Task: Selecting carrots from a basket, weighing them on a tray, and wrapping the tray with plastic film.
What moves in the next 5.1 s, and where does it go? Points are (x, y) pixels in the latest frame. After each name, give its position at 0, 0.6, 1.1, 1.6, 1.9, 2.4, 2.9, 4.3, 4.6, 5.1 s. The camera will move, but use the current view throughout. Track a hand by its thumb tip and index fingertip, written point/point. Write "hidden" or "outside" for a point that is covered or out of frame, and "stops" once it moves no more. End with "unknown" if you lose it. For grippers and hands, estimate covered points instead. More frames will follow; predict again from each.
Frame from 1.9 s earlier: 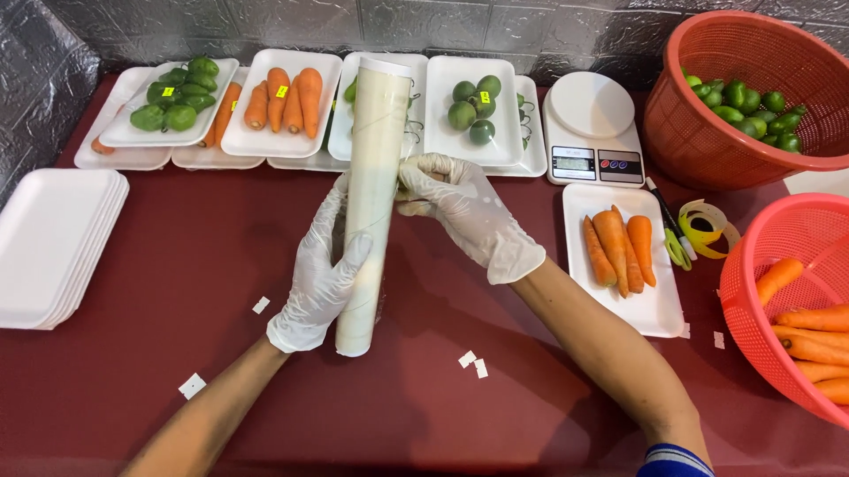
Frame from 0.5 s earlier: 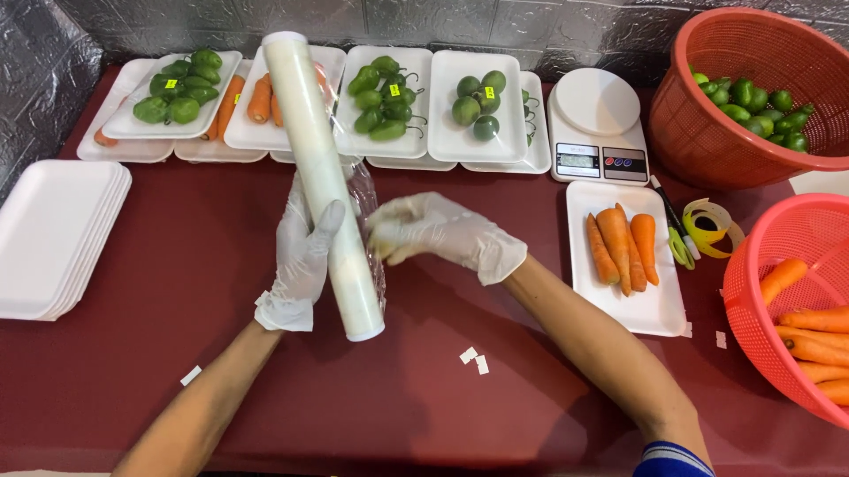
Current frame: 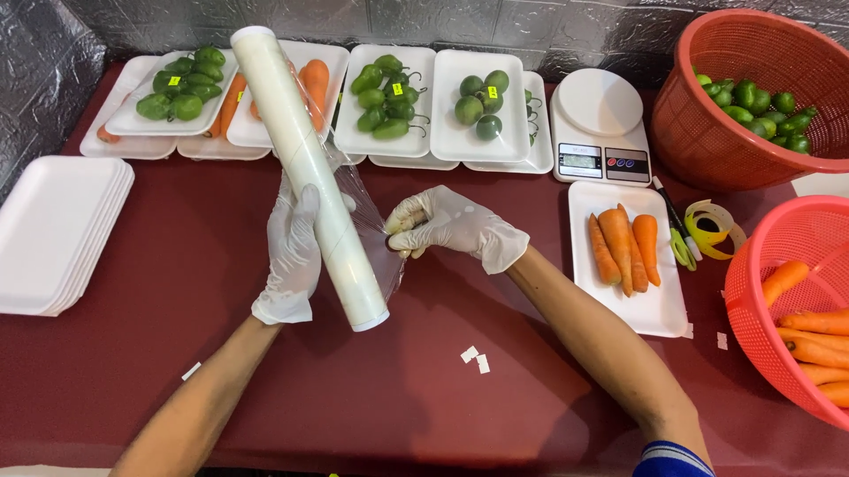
roll of clear plastic film: (312, 182) (381, 227) (386, 228) (385, 231) (378, 234) (358, 212) (288, 172) (338, 204) (341, 206) (346, 216)
left hand: (313, 170)/(317, 146) (379, 233)/(396, 198) (408, 264)/(385, 199) (387, 247)/(390, 216) (400, 250)/(383, 220) (369, 218)/(369, 213) (303, 169)/(300, 171) (343, 199)/(353, 213) (347, 207)/(353, 215) (343, 205)/(355, 205)
right hand: (389, 251)/(384, 233) (445, 130)/(406, 152) (440, 136)/(431, 157) (458, 138)/(448, 155) (459, 137)/(450, 153) (452, 129)/(430, 145) (348, 256)/(345, 239) (395, 176)/(370, 196) (407, 173)/(396, 190) (424, 179)/(416, 191)

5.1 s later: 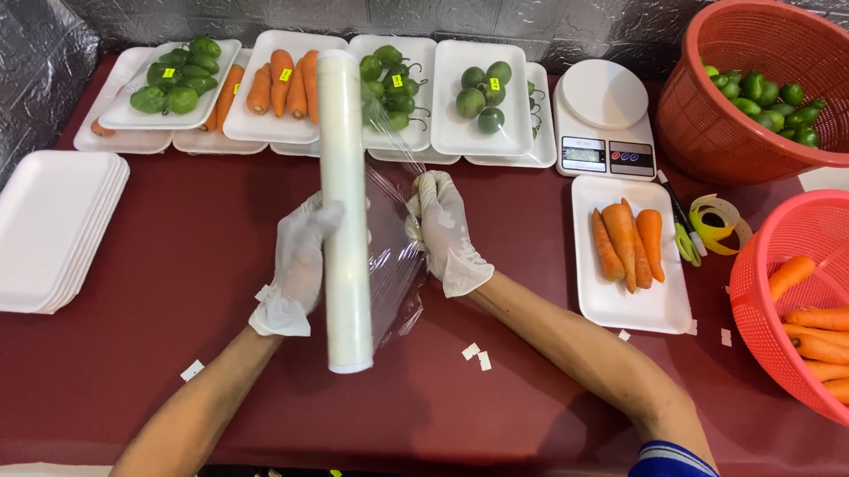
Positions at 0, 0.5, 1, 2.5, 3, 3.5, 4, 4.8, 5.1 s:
roll of clear plastic film: (345, 212) (317, 212) (302, 206) (336, 218) (331, 209) (313, 200) (308, 199) (242, 213) (258, 219)
left hand: (342, 201)/(355, 201) (326, 189)/(339, 192) (296, 186)/(315, 178) (337, 216)/(349, 210) (344, 202)/(347, 189) (330, 198)/(337, 199) (330, 219)/(322, 189) (230, 194)/(273, 193) (251, 195)/(294, 204)
right hand: (425, 174)/(417, 186) (429, 172)/(422, 184) (424, 163)/(417, 180) (472, 137)/(461, 148) (494, 129)/(479, 140) (494, 128)/(480, 139) (499, 121)/(487, 132) (481, 115)/(474, 118) (534, 75)/(518, 66)

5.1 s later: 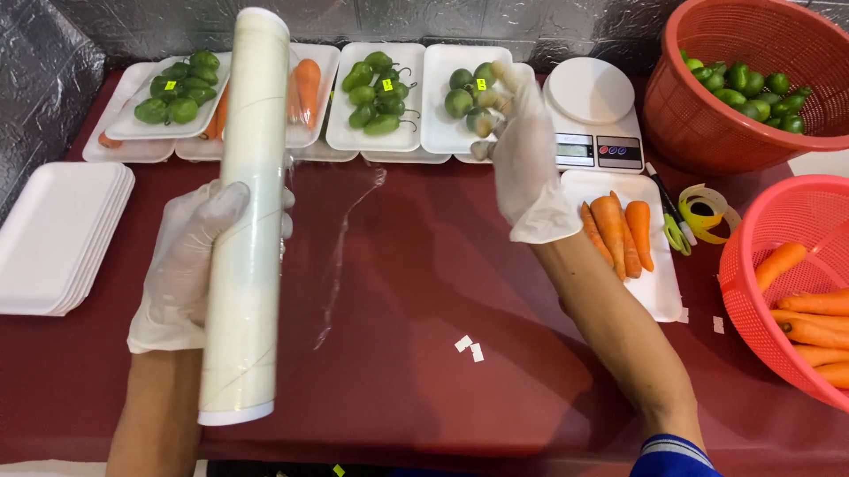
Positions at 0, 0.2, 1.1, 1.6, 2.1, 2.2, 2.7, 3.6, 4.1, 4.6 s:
roll of clear plastic film: (251, 215) (295, 227) (508, 180) (390, 242) (353, 289) (352, 289) (357, 277) (374, 266) stops
left hand: (243, 191)/(286, 201) (299, 201)/(320, 206) (533, 156)/(519, 175) (405, 228)/(405, 236) (370, 275)/(363, 267) (372, 275)/(359, 266) (378, 263)/(362, 253) (390, 257)/(363, 242) stops
right hand: (508, 73)/(496, 66) (583, 35)/(561, 30) outside/(779, 11) outside/(690, 3) (457, 158)/(453, 140) (431, 246)/(445, 186) (491, 331)/(491, 215) (485, 279)/(495, 187) (485, 367)/(485, 256) (503, 367)/(491, 260)

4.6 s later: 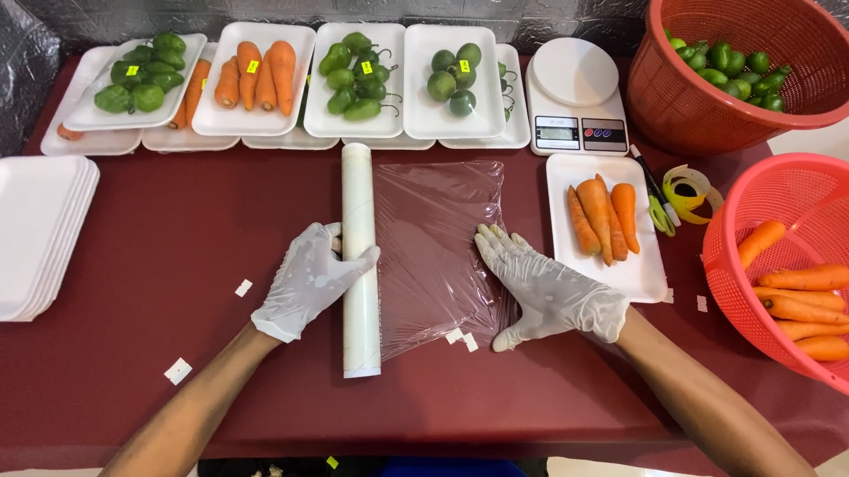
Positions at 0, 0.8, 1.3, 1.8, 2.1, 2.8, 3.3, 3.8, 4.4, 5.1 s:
roll of clear plastic film: (359, 258) (353, 257) (356, 255) (347, 254) (346, 254) (342, 258) (334, 261) (328, 262) (325, 262) (315, 267)
left hand: (376, 253)/(348, 238) (370, 252)/(342, 230) (372, 251)/(339, 225) (365, 249)/(329, 221) (360, 250)/(326, 223) (356, 252)/(321, 222) (350, 251)/(331, 230) (347, 259)/(322, 213) (349, 262)/(315, 215) (331, 272)/(312, 204)
right hand: (493, 355)/(479, 248) (497, 359)/(480, 245) (457, 334)/(473, 254) (470, 365)/(480, 252) (476, 372)/(479, 254) (447, 293)/(457, 180) (455, 289)/(457, 183) (454, 289)/(464, 179) (482, 326)/(459, 221) (483, 257)/(500, 168)

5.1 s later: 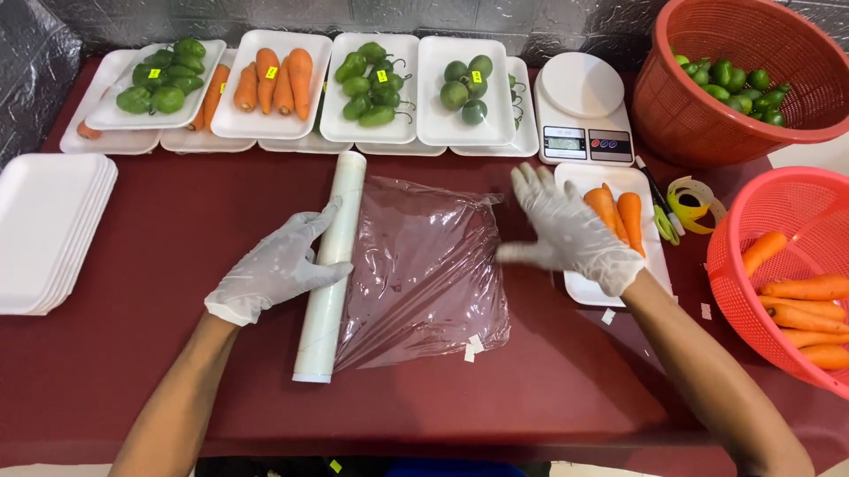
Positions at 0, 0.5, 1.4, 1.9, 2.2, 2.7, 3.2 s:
left hand: (349, 270)/(330, 204) (349, 270)/(330, 205) (341, 266)/(314, 205) (344, 267)/(317, 209) (341, 271)/(316, 214) (393, 250)/(401, 210) (445, 272)/(443, 231)
right hand: (496, 259)/(513, 173) (503, 184)/(504, 176) (485, 326)/(482, 308) (488, 361)/(483, 337) (505, 369)/(496, 343) (504, 242)/(499, 229) (469, 192)/(470, 181)

